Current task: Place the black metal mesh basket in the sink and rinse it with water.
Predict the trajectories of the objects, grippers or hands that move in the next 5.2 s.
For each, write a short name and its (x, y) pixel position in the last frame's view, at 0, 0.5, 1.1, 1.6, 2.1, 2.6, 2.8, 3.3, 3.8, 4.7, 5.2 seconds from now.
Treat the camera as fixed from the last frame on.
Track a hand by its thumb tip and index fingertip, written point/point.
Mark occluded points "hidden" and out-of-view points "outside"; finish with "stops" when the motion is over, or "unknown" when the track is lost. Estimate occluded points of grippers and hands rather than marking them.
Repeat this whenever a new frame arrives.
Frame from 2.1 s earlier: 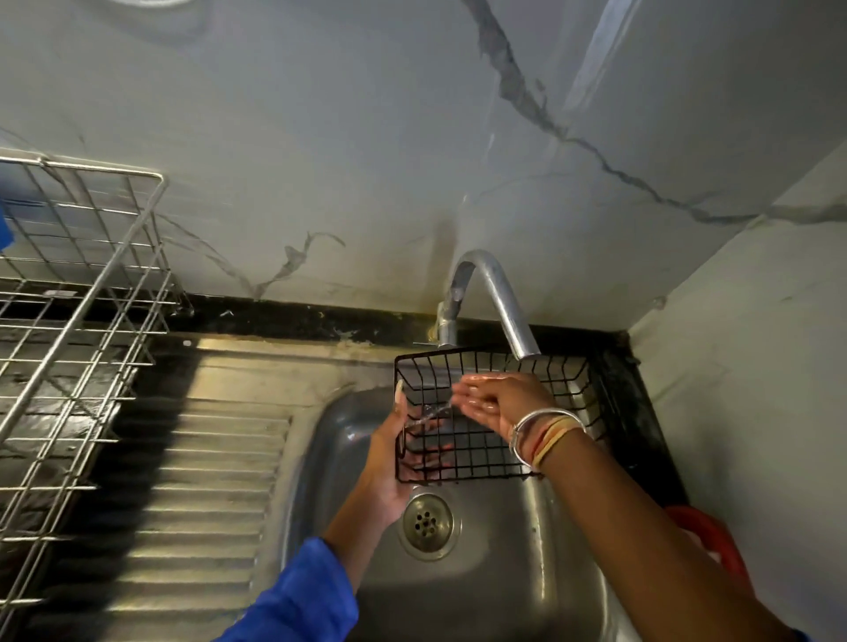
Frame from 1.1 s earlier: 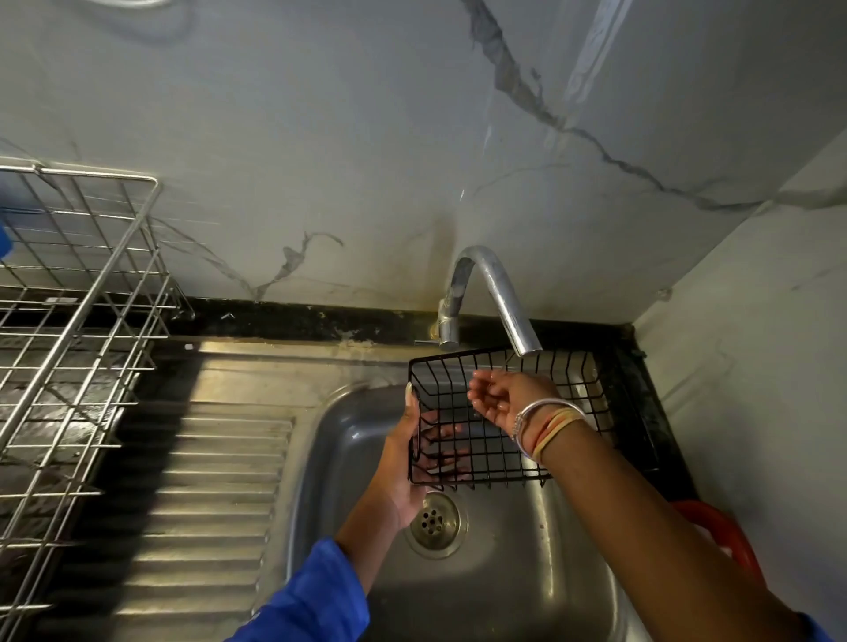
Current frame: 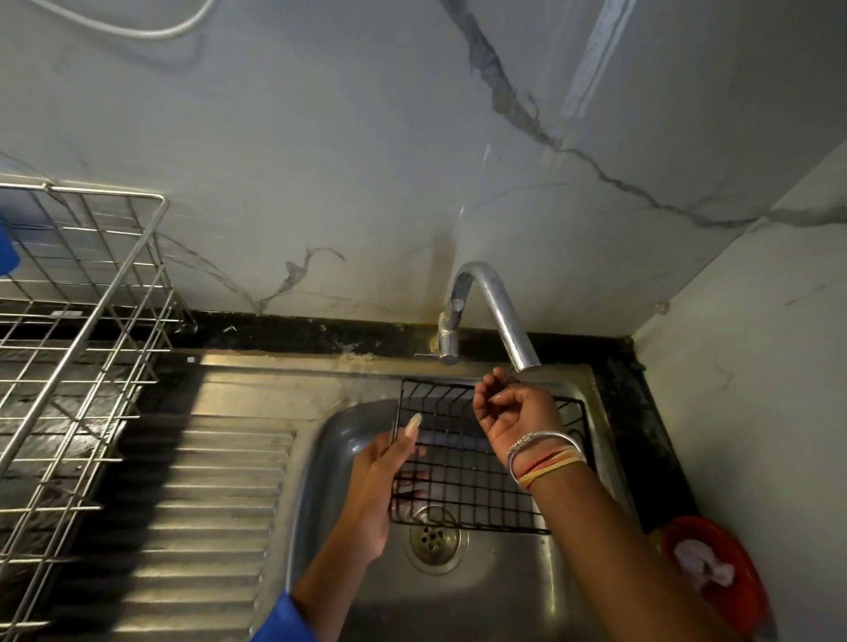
black wire mesh basket: (487, 459) (406, 445) (399, 447) (452, 464) (471, 472) (468, 505) (474, 502) (479, 496) (467, 478) (425, 426) (413, 429)
left hand: (416, 434)/(419, 444) (358, 418)/(331, 407) (322, 476)/(340, 474) (388, 504)/(390, 504) (402, 467)/(395, 467) (426, 397)/(416, 418) (469, 393)/(466, 406) (550, 388)/(494, 412) (469, 373)/(458, 403) (396, 398)/(374, 415) (415, 411)/(376, 428)
right hand: (492, 411)/(490, 379) (496, 420)/(484, 428) (460, 396)/(460, 367) (460, 378)/(467, 368) (507, 363)/(497, 384) (552, 493)/(532, 487) (544, 529)/(528, 522) (537, 530)/(519, 524) (540, 488)/(540, 486) (474, 376)/(495, 372) (489, 372)/(481, 404)

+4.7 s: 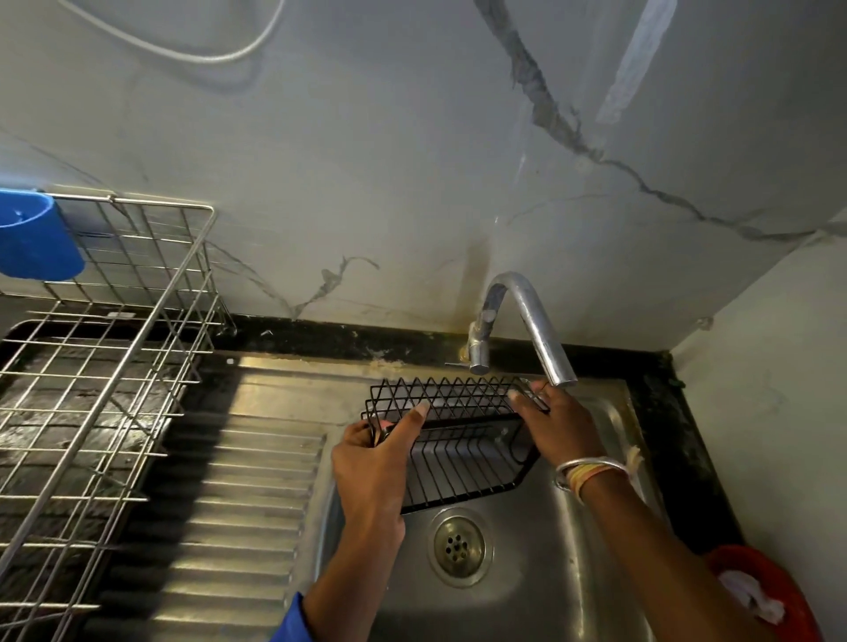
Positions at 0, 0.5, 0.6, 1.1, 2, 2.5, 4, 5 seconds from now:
black wire mesh basket: (455, 437) (444, 440) (444, 452) (446, 475) (519, 496) (509, 473) (492, 484) (474, 535)
left hand: (427, 407)/(405, 423) (448, 422)/(408, 437) (411, 426)/(392, 442) (345, 491)/(384, 506) (472, 396)/(489, 386) (446, 408)/(453, 393) (405, 454)/(407, 458) (430, 522)/(396, 514)
right hand: (506, 388)/(526, 384) (520, 384)/(511, 416) (519, 375)/(505, 391) (512, 388)/(506, 381) (499, 406)/(481, 391) (488, 363)/(476, 348) (551, 474)/(557, 474) (528, 524)/(552, 512)

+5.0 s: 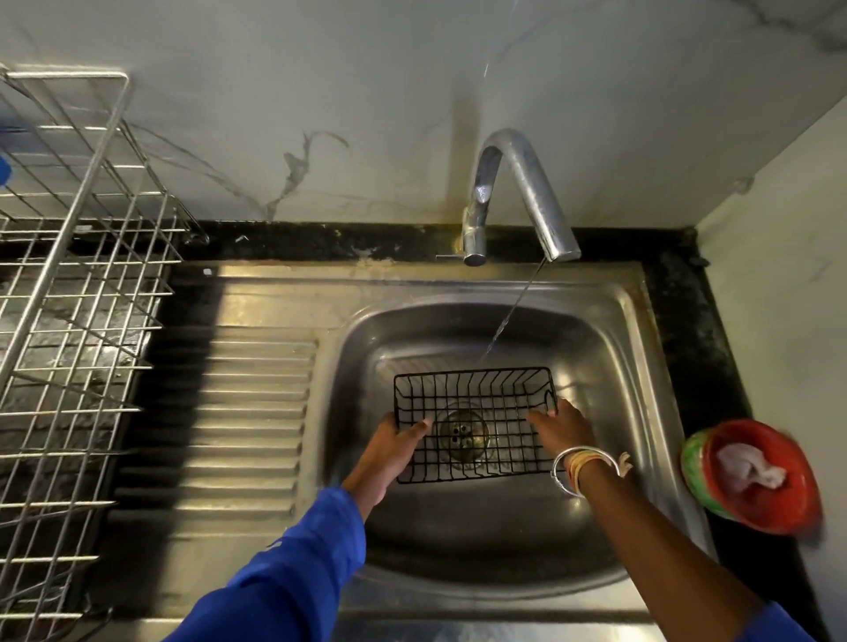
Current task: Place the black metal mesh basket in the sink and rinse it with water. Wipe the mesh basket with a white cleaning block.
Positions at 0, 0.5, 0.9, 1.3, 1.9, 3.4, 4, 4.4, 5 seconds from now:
white cleaning block: (749, 467) (749, 467) (749, 467) (749, 467) hidden (795, 462) (841, 477) (838, 465) (624, 443)
left hand: (431, 416)/(399, 411) (468, 260)/(478, 254) (499, 290)/(483, 226) (492, 399)/(505, 401) (606, 463)/(597, 422) (569, 472)/(561, 460) (544, 470)/(533, 454) (508, 457)/(497, 437) (402, 432)/(395, 418)
right hand: (529, 413)/(555, 401) (492, 320)/(482, 322) (501, 317)/(493, 316) (507, 391)/(491, 378) (742, 447)/(724, 425) (790, 463)/(782, 448) outside outside/(839, 445) (603, 449)/(603, 443)

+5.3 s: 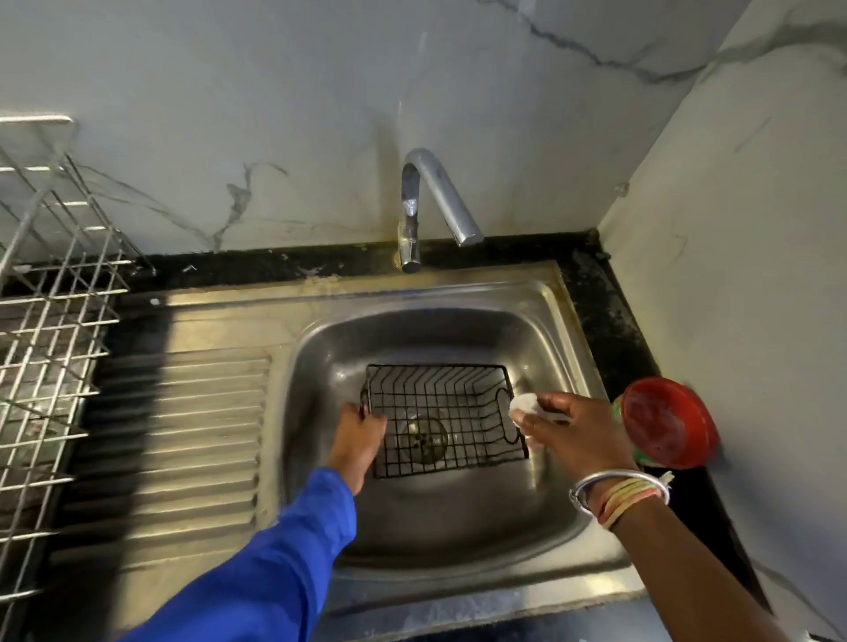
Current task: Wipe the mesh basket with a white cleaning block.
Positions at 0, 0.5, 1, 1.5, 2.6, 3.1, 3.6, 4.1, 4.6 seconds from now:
black wire mesh basket: (443, 418) (448, 400) (465, 357) (469, 346) (436, 320) (443, 328) (444, 331) (443, 345) (440, 344)
white cleaning block: (525, 406) (455, 430) (440, 424) hidden (410, 426) (430, 420) (415, 435) (439, 380) (427, 418)
left hand: (377, 423)/(373, 417) (384, 401)/(373, 376) (406, 379)/(393, 339) (412, 343)/(390, 336) (395, 315)/(363, 340) (397, 324)/(368, 340) (395, 332)/(367, 343) (390, 346)/(362, 357) (388, 342)/(357, 357)
right hand: (515, 412)/(520, 399) (447, 429)/(454, 415) (452, 430)/(428, 409) (435, 436)/(410, 411) (420, 439)/(399, 422) (425, 415)/(411, 403) (417, 410)/(404, 402) (449, 381)/(436, 367) (431, 412)/(421, 401)

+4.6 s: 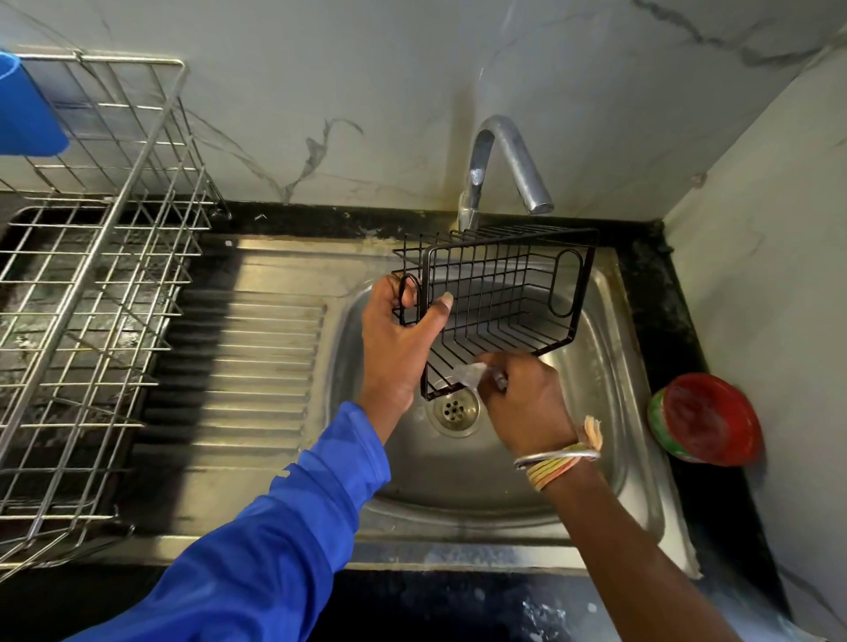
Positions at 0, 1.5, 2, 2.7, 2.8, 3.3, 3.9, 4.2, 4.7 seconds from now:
black wire mesh basket: (495, 307) (491, 306) (487, 298) (486, 296) (486, 311) (465, 329) (470, 331) (484, 336) (487, 333)
white cleaning block: (472, 376) (546, 349) (509, 355) (540, 339) (538, 355) (522, 377) (549, 344) (539, 374) (538, 377)
left hand: (446, 299)/(414, 310) (439, 298)/(419, 290) (440, 290)/(419, 282) (434, 282)/(409, 288) (436, 291)/(412, 297) (425, 297)/(395, 314) (431, 301)/(401, 316) (445, 306)/(413, 318) (446, 298)/(420, 316)
right hand: (477, 372)/(468, 361) (547, 349)/(532, 348) (529, 361)/(505, 345) (542, 343)/(540, 337) (549, 353)/(539, 344) (533, 364)/(524, 360) (563, 362)/(547, 348) (556, 408)/(539, 392) (563, 402)/(541, 383)

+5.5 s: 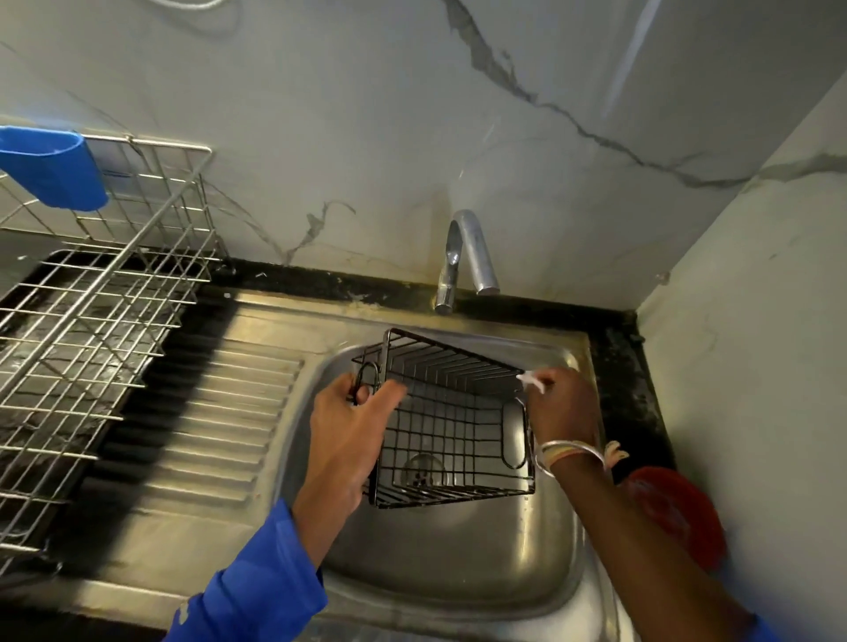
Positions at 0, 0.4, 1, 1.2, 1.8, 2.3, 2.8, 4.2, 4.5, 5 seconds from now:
black wire mesh basket: (447, 421) (447, 442) (435, 436) (446, 435) (440, 436) (435, 430) (430, 422) (448, 419) (451, 419) (442, 411)
white cleaning block: (531, 381) (510, 393) (515, 354) (451, 353) (468, 354) (465, 360) (484, 363) (358, 360) stops
left hand: (398, 387)/(379, 410) (392, 411)/(375, 420) (385, 416)/(356, 397) (384, 416)/(355, 402) (377, 420)/(354, 403) (370, 414)/(350, 397) (371, 404)/(348, 387) (357, 370)/(379, 396) (354, 377)/(389, 406) (345, 367)/(378, 394)
right hand: (526, 381)/(528, 378) (508, 385)/(512, 385) (506, 361)/(517, 358) (462, 377)/(464, 364) (473, 374)/(476, 356) (472, 360)/(474, 359) (481, 360)/(497, 355) (364, 355)/(372, 347) stops

